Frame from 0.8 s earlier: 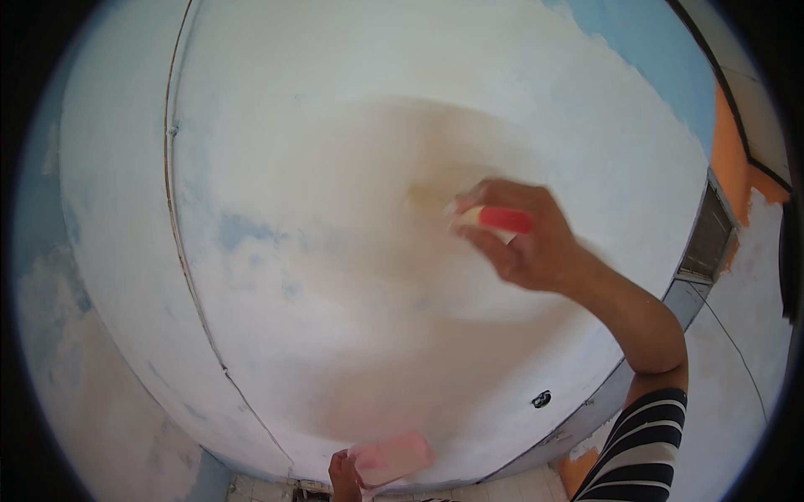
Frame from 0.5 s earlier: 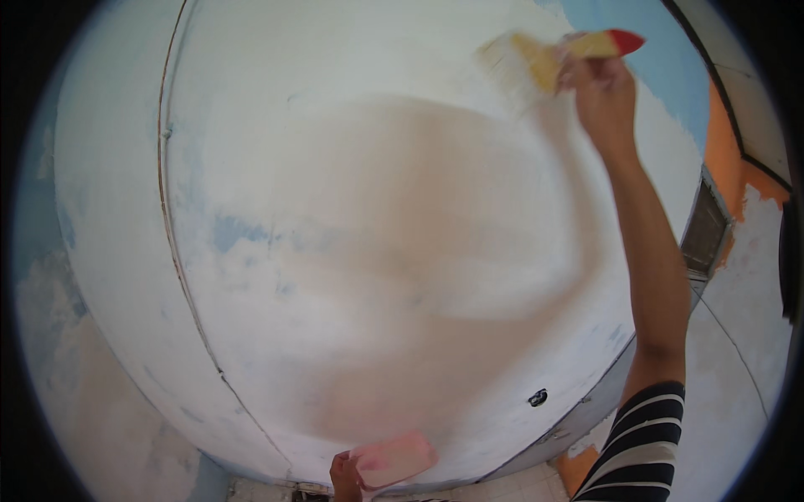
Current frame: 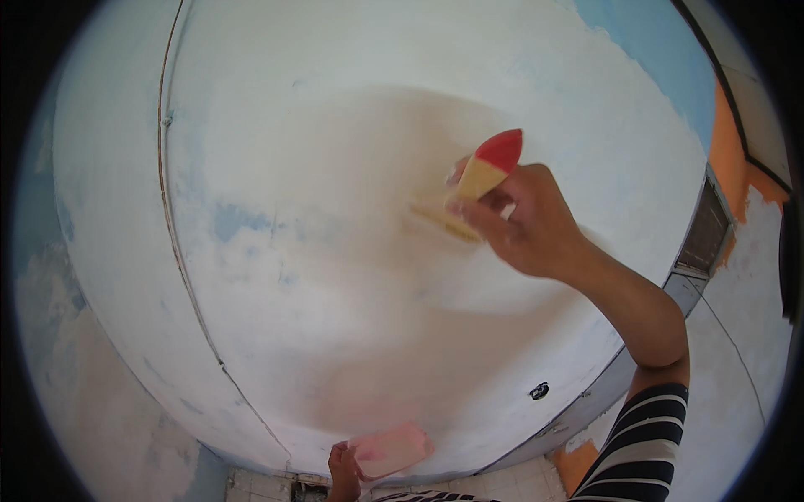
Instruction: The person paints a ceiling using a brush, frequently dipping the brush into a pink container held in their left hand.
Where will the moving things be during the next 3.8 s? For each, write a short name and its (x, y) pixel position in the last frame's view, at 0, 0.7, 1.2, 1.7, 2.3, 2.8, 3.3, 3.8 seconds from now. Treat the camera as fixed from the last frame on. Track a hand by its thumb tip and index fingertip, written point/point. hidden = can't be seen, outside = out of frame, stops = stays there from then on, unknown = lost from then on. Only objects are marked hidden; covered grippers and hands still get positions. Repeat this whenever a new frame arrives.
paintbrush with red-tipped handle: (471, 186) (442, 255) (620, 20) (531, 112) (431, 304) (641, 22) (492, 164) (498, 196)
right hand: (472, 191)/(470, 173) (448, 238)/(446, 225) (622, 30)/(626, 26) (530, 117)/(539, 105) (443, 285)/(437, 267) (631, 19)/(633, 14) (512, 170)/(508, 156) (506, 228)/(497, 213)

